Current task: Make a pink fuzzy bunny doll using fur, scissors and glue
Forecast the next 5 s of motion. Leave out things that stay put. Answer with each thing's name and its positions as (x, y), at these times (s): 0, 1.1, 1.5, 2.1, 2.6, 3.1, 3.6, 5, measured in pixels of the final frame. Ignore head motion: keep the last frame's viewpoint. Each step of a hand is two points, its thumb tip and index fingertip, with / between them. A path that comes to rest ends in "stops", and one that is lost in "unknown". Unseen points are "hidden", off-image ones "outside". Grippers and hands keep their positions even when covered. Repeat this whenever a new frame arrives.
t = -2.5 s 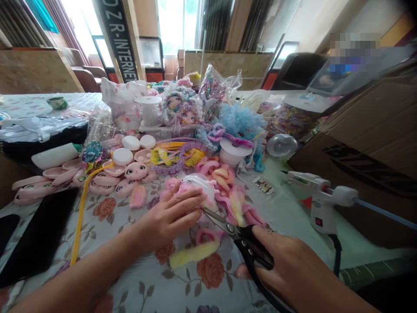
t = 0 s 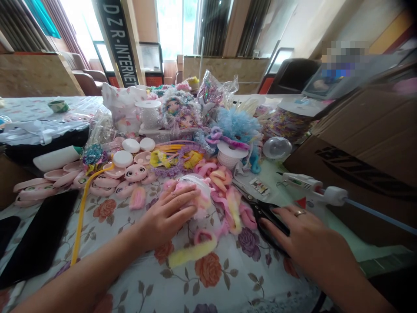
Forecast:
pink fuzzy doll: (192, 195) (191, 195) (192, 196) (190, 190) (185, 185) (185, 190) stops
left hand: (184, 212)/(195, 212) (183, 213)/(194, 212) (183, 212)/(194, 210) (182, 204)/(185, 192) (180, 195)/(173, 180) (178, 197)/(173, 185) (174, 194)/(170, 186) (175, 188)/(173, 183)
right hand: (268, 218)/(270, 215) (236, 240)/(244, 257) unknown

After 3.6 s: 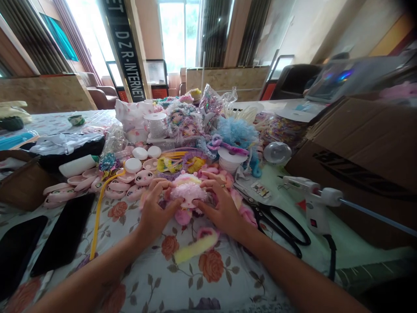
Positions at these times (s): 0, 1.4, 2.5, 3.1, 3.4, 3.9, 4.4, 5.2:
pink fuzzy doll: (188, 192) (187, 193) (180, 196) (179, 193) (178, 192) (182, 191) (183, 198) (181, 205)
left hand: (179, 196)/(175, 189) (180, 191)/(178, 186) (174, 210)/(178, 201) (176, 206)/(176, 199) (175, 205)/(177, 196) (174, 206)/(179, 199) (173, 210)/(182, 205) (171, 215)/(181, 210)
right hand: (195, 201)/(199, 189) (194, 194)/(196, 186) (190, 211)/(181, 204) (191, 206)/(178, 199) (191, 205)/(178, 199) (182, 192)/(181, 172) (185, 196)/(179, 179) (183, 199)/(179, 182)

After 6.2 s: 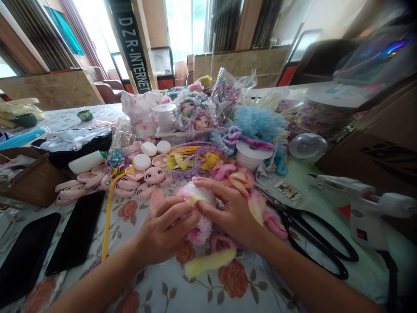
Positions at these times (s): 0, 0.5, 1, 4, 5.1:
black-handled scissors: (289, 214) (289, 214) (289, 214) hidden (249, 236)

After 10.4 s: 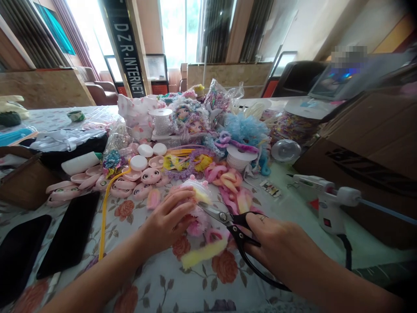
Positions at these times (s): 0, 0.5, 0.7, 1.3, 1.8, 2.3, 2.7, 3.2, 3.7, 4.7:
black-handled scissors: (235, 224) (242, 227) (240, 227) (239, 227) (239, 227) (241, 227) (239, 227) (276, 220) (273, 215) (278, 212)
right hand: (243, 235)/(252, 236) (248, 245)/(257, 238) (247, 243)/(255, 237) (249, 241)/(255, 240) (248, 244)/(256, 241) (246, 245)/(259, 241) (247, 242)/(254, 240) (277, 230)/(290, 235) (262, 210)/(247, 207) (199, 192)/(197, 191)

